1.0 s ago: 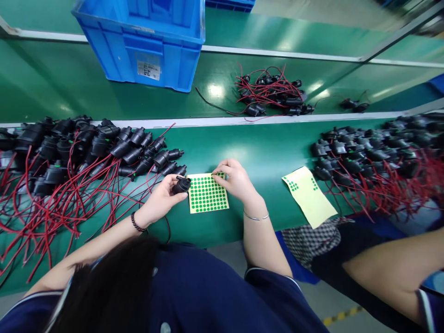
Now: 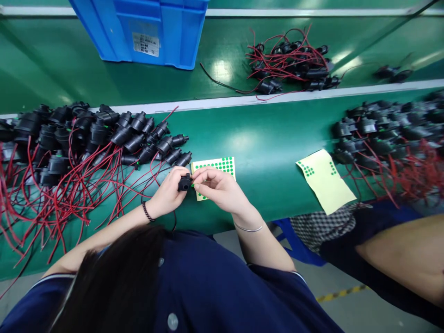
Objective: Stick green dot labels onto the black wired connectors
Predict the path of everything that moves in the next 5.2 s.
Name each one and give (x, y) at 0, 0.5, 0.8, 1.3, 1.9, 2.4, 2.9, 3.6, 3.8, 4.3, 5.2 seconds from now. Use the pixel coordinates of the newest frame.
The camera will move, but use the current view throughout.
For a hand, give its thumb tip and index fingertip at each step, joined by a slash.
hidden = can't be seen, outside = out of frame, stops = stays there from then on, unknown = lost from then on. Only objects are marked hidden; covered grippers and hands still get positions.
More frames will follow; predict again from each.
black connector with red wire: (184, 183) (185, 184) (186, 184) (183, 184) (180, 181) (181, 183) (181, 184) (141, 147) (141, 129) (143, 134) hidden
black connector with red wire: (269, 86) (269, 86) (269, 86) (269, 86) (269, 86) (269, 86) (269, 86) (269, 86) (269, 86) (268, 83) (167, 159)
green dot sticker: (192, 179) hidden hidden hidden (186, 181) (187, 183) (187, 184) (147, 138) hidden hidden hidden
left hand: (185, 186)/(190, 179) (181, 187)/(191, 179) (180, 186)/(191, 179) (182, 185)/(189, 178) (183, 180)/(185, 173) (185, 182)/(186, 174) (184, 182)/(186, 175) (157, 158)/(145, 142) (149, 140)/(135, 124) (151, 141)/(143, 128) (176, 162)/(174, 148)
right hand: (193, 186)/(197, 187) (193, 187)/(196, 188) (194, 187)/(196, 189) (190, 186)/(191, 184) (191, 184)/(189, 184) (192, 183)/(189, 186) (191, 184)/(188, 185) (233, 134)/(231, 129) (265, 101)/(261, 101) (268, 86)/(267, 95) (227, 152)/(224, 153)

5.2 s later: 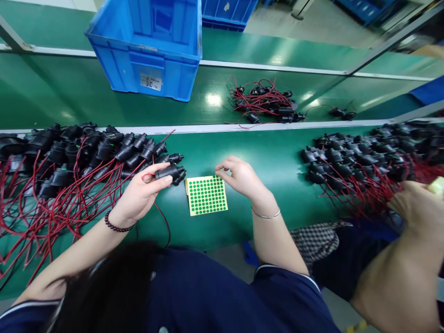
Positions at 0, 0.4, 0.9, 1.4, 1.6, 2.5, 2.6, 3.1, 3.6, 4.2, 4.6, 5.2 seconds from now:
black connector with red wire: (166, 174) (178, 183) (170, 195) (171, 198) (172, 199) (170, 200) stops
green dot sticker: hidden hidden (186, 195) (179, 199) hidden hidden hidden (175, 200) (176, 202) hidden hidden (175, 198)
left hand: (173, 177)/(171, 164) (175, 183)/(178, 186) (181, 203)/(175, 190) (179, 204)/(176, 195) (180, 204)/(176, 195) (177, 202)/(175, 195) (177, 203)/(174, 195) (176, 202)/(171, 194) (177, 202)/(172, 194) (178, 201)/(174, 195) (177, 201)/(173, 195) (173, 200)/(168, 195)
right hand: (217, 170)/(215, 171) (216, 178)/(214, 180) (188, 196)/(191, 195) (178, 202)/(184, 196) (178, 203)/(186, 197) (176, 203)/(181, 198) (175, 204)/(180, 199) (174, 204)/(179, 198) (176, 203)/(181, 204) (177, 202)/(182, 203) (174, 202)/(180, 200) (179, 202)/(178, 203)

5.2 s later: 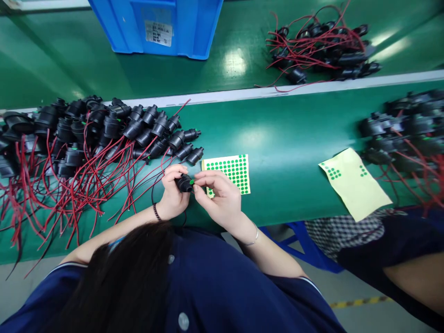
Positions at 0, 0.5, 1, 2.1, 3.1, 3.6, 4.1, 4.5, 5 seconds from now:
black connector with red wire: (185, 183) (186, 186) (185, 187) (186, 187) (179, 178) (130, 124) (140, 134) hidden hidden
black connector with red wire: (296, 75) (296, 75) (296, 75) (296, 75) (296, 75) (296, 75) (282, 72) (264, 67) (174, 123)
green dot sticker: (191, 181) (192, 185) hidden hidden (185, 175) hidden hidden hidden hidden
left hand: (190, 183)/(183, 177) (192, 185)/(186, 181) (192, 187)/(185, 182) (193, 186)/(187, 182) (186, 183)/(179, 167) (135, 131)/(126, 116) (148, 141)/(134, 121) (203, 147)/(209, 145) (176, 132)/(181, 129)
right hand: (197, 185)/(195, 187) (196, 185)/(196, 189) (196, 187)/(193, 187) (198, 187)/(195, 191) (197, 185)/(186, 170) (250, 107)/(250, 104) (287, 61)/(284, 60) outside (238, 193)/(230, 188)

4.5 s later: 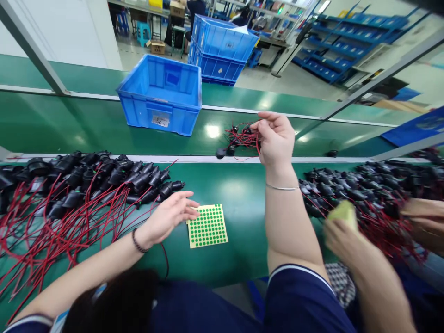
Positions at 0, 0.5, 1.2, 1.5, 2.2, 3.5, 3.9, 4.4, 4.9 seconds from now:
black connector with red wire: (221, 153) (168, 179) (179, 207) (179, 208) (177, 224) stops
left hand: (186, 196)/(191, 195) (168, 183)/(171, 182) (180, 210)/(183, 208) (186, 221)/(183, 212) (180, 228)/(180, 220) (180, 228)/(181, 220) (180, 228)/(177, 216) stops
right hand: (259, 118)/(259, 116) (212, 236)/(206, 231) (216, 206)/(213, 206) (216, 206)/(215, 209) (183, 228)/(187, 229) (182, 229)/(186, 221) (181, 228)/(184, 220) (183, 226)/(181, 227) (181, 227)/(179, 226)

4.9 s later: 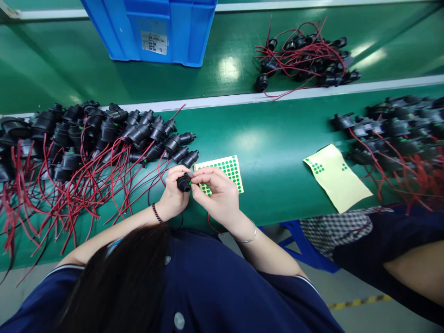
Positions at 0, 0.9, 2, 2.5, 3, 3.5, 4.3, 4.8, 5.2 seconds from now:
black connector with red wire: (184, 183) (186, 183) (183, 176) (186, 188) (187, 183) outside (57, 166) hidden hidden
black connector with red wire: (262, 83) (262, 83) (262, 83) (262, 83) (262, 83) (262, 83) (262, 83) (268, 74) (206, 123)
green dot sticker: (191, 183) (192, 183) (186, 172) (191, 181) (194, 184) hidden hidden hidden hidden
left hand: (190, 184)/(186, 175) (191, 184)/(190, 176) (192, 182)/(186, 171) (191, 187)/(189, 180) (189, 186)/(186, 174) outside (86, 172)/(59, 150) (193, 169)/(197, 162) (189, 137)/(201, 144)
right hand: (193, 185)/(191, 184) (193, 186)/(194, 185) (192, 180)/(184, 176) (202, 189)/(192, 189) (207, 191)/(198, 183) (220, 170)/(219, 164) (264, 82)/(261, 87) (329, 1)/(314, 19) (373, 81)/(322, 92)

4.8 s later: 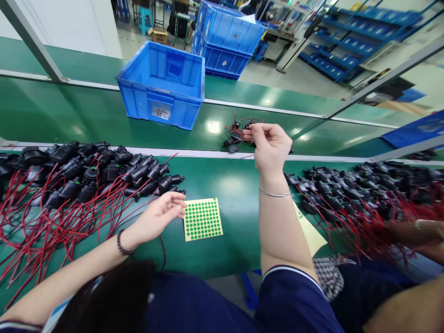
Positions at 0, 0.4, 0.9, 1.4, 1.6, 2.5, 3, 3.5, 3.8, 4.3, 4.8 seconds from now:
black connector with red wire: (232, 147) (193, 173) (186, 173) (167, 193) (170, 191) (166, 212) (167, 215) (167, 215) (167, 215) (164, 215) (165, 220)
left hand: (181, 205)/(184, 199) (180, 178)/(188, 185) (184, 177)/(190, 176) (167, 191)/(170, 197) (170, 194)/(172, 194) (169, 218)/(170, 209) (169, 219)/(172, 211) (167, 219)/(171, 211) (170, 218)/(169, 210) stops
right hand: (253, 126)/(250, 129) (259, 171)/(248, 169) (211, 241)/(202, 231) (215, 200)/(213, 199) (215, 200)/(214, 202) (175, 217)/(177, 216) (177, 218)/(177, 219) (174, 218)/(175, 212) (172, 220)/(172, 211) (174, 217)/(172, 219) (174, 218)/(171, 221)

